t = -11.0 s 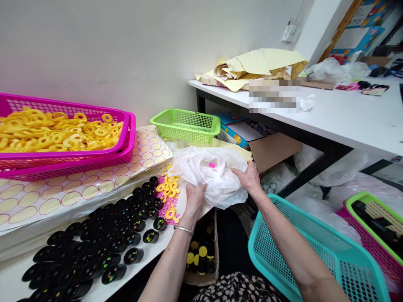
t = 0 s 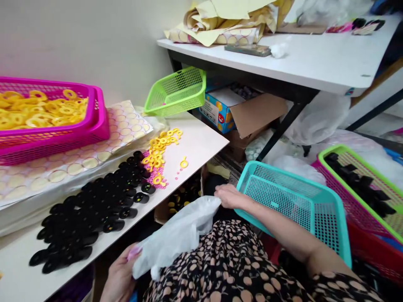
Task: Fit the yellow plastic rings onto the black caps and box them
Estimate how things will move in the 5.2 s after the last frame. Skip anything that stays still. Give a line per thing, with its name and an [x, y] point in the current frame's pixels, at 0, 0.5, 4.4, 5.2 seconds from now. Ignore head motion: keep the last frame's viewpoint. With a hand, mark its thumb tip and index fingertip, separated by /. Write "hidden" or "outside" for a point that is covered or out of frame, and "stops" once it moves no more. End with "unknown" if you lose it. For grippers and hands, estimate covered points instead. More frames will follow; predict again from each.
white plastic bag: [176, 235] [136, 267] [76, 242] [54, 280]
left hand: [148, 258]/[144, 246] [103, 288]/[67, 235] [14, 290]/[26, 278] unknown
right hand: [221, 202]/[218, 202] [171, 191]/[166, 201] [120, 212]/[100, 216] unknown

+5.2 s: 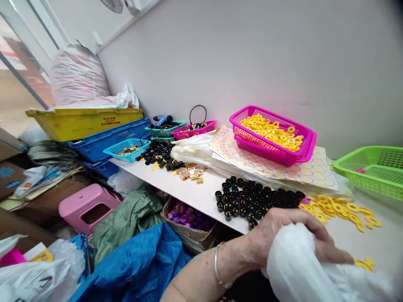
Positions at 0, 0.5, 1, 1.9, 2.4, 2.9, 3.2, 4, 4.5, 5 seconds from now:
white plastic bag: [285, 236] [271, 238] [247, 192] [214, 176] [207, 172] [209, 180] [213, 180] [198, 178] [198, 181] [203, 181]

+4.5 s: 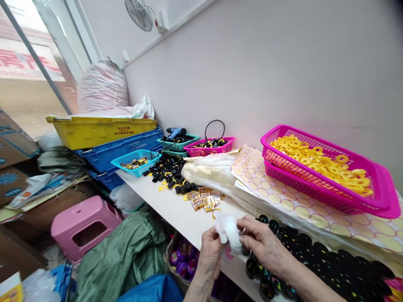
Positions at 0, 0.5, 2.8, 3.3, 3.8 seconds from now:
white plastic bag: [229, 232] [235, 229] [189, 152] hidden hidden
left hand: [233, 234]/[233, 229] [227, 223]/[223, 221] [200, 151]/[199, 151] unknown
right hand: [244, 240]/[236, 240] [253, 230]/[252, 228] unknown

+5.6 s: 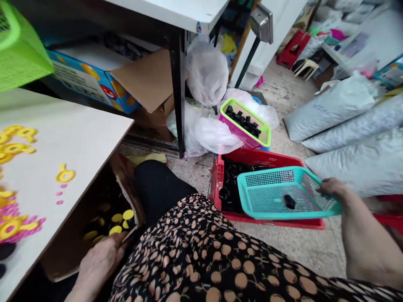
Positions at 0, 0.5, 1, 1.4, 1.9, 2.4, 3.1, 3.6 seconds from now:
black cap with colored beads: outside outside outside outside outside [14, 269] [59, 250] [51, 249]
yellow plastic ring: [65, 175] [65, 175] [65, 175] [65, 175] [65, 175] [65, 175] [68, 185] [65, 171]
left hand: [127, 240]/[129, 241] [122, 250]/[123, 253] [127, 253]/[121, 256] [31, 289]/[24, 282] outside [23, 292]/outside [49, 256]/[23, 259] [43, 253]/[19, 256]

